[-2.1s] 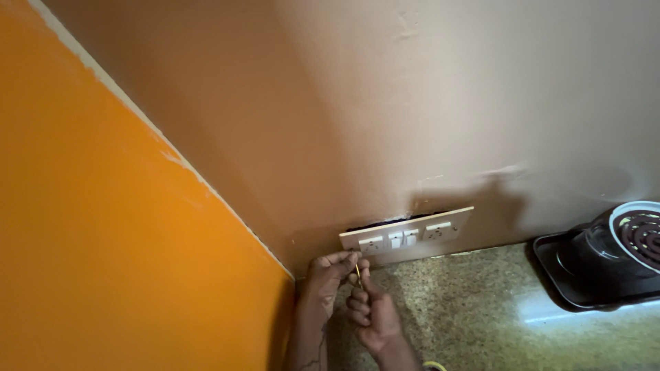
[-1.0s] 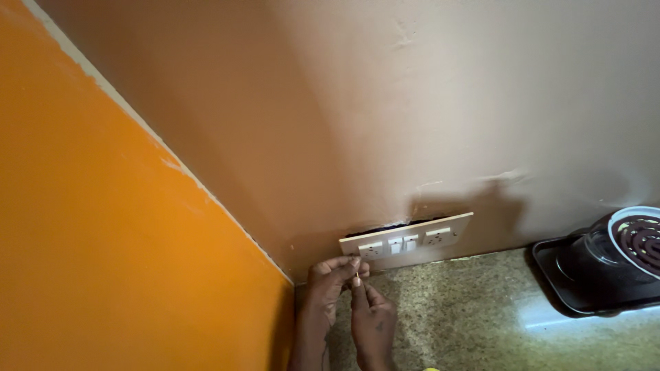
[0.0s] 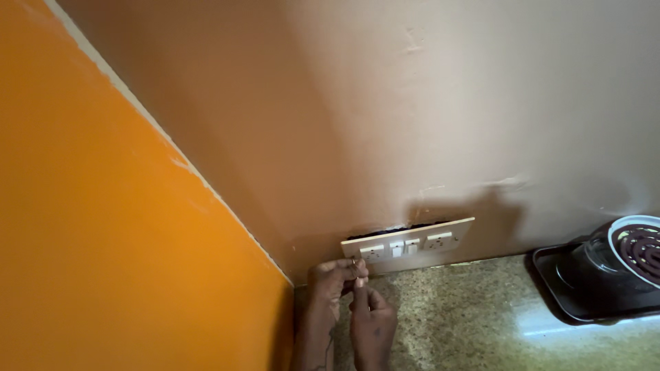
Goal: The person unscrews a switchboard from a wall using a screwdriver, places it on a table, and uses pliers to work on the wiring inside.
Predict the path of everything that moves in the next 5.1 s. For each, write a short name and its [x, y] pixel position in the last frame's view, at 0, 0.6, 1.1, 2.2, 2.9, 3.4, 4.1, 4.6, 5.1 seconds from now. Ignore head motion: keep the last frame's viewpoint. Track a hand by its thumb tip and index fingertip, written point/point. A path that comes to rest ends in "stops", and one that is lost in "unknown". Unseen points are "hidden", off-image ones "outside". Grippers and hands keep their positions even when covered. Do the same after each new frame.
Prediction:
right hand: [360, 279]/[348, 304] [362, 281]/[360, 282] [367, 280]/[357, 292] [370, 274]/[362, 287] [356, 285]/[359, 279] [360, 282]/[345, 287] [367, 283]/[352, 290] [358, 285]/[350, 300] [367, 282]/[354, 294]

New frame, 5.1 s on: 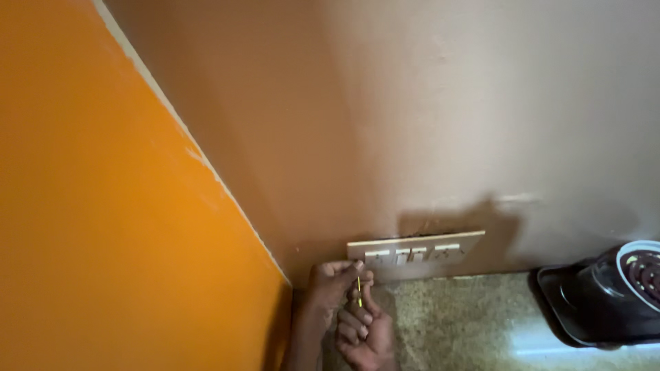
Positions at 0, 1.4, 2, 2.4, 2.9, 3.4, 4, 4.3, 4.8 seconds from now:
yellow tester screwdriver: [360, 295] [358, 287] [357, 284] [354, 283] [355, 281] [353, 284] [360, 283] [362, 287] [363, 289]

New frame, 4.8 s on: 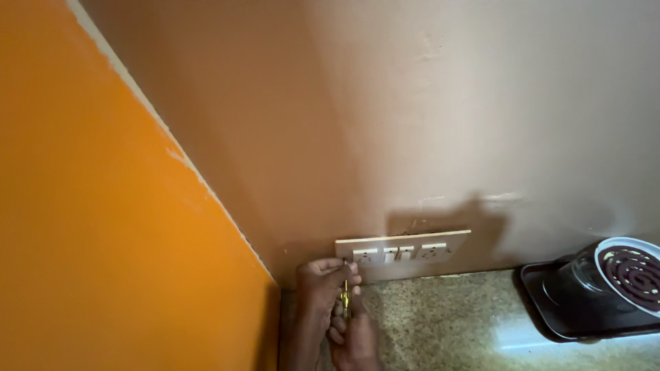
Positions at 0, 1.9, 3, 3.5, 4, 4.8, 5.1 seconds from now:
yellow tester screwdriver: [345, 294] [354, 288] [350, 307] [352, 297] [344, 297] [422, 288] [433, 293]
white switchboard panel: [401, 253] [401, 253] [401, 253] [401, 253] [401, 253] [360, 266] [362, 267]
left hand: [352, 267]/[353, 270] [355, 265]/[355, 274] [353, 277]/[354, 272] [355, 278]/[357, 273] [348, 272]/[350, 281] [338, 260]/[346, 255] [337, 257]/[347, 255]
right hand: [349, 293]/[342, 299] [353, 287]/[338, 312] [343, 301]/[350, 294] [348, 296]/[338, 303] [348, 297]/[334, 308] [425, 291]/[427, 291] [424, 290]/[435, 284]

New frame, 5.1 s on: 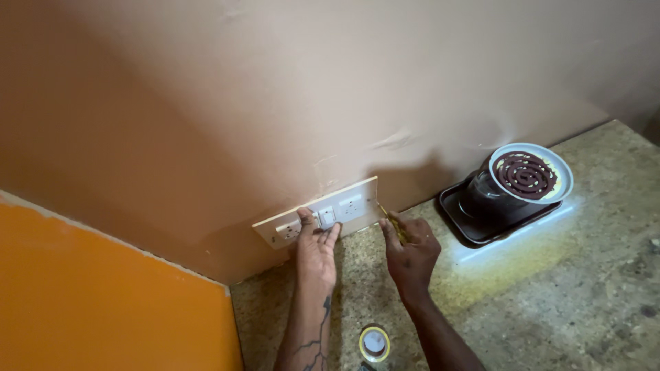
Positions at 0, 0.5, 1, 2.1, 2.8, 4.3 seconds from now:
yellow tester screwdriver: [393, 223] [391, 224] [381, 212] [383, 216] [390, 220] [382, 213]
left hand: [301, 214]/[315, 211] [306, 206]/[325, 205] [304, 201]/[324, 205] [307, 205]/[326, 221] [305, 206]/[326, 224] [307, 206]/[321, 232]
right hand: [384, 222]/[393, 214] [380, 222]/[391, 213] [387, 214]/[378, 225] [387, 212]/[385, 225] [381, 220]/[394, 214] [385, 217]/[394, 217]

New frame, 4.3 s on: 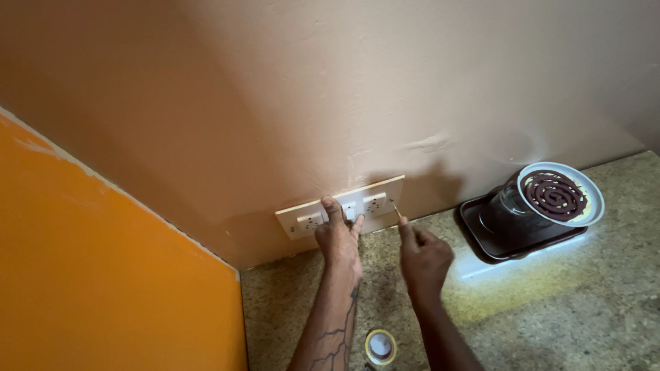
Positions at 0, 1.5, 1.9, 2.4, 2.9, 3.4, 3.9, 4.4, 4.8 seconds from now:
left hand: [325, 201]/[335, 230] [322, 197]/[343, 215] [323, 197]/[342, 218] [322, 193]/[342, 214] [323, 191]/[339, 215] [324, 192]/[344, 207] stops
right hand: [404, 223]/[412, 224] [400, 220]/[410, 223] [398, 219]/[409, 222] [401, 218]/[413, 220] [398, 217]/[412, 220] [398, 214]/[417, 222] [417, 208]/[409, 222] [405, 207]/[405, 219] [404, 209]/[411, 215]

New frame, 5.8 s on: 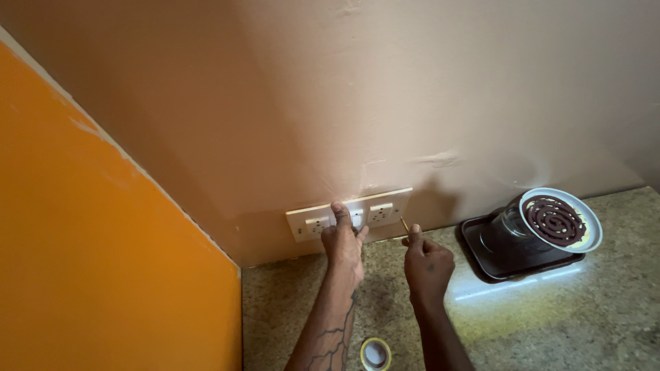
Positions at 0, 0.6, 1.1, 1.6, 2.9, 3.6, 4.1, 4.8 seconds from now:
yellow tester screwdriver: [406, 228] [409, 228] [413, 232] [412, 226] [419, 239] stops
right hand: [414, 227]/[410, 239] [412, 231]/[419, 237] [422, 227]/[409, 241] [415, 230]/[413, 242] [411, 236]/[426, 235] [409, 238]/[421, 238] [421, 227]/[401, 242] [424, 231]/[414, 242]

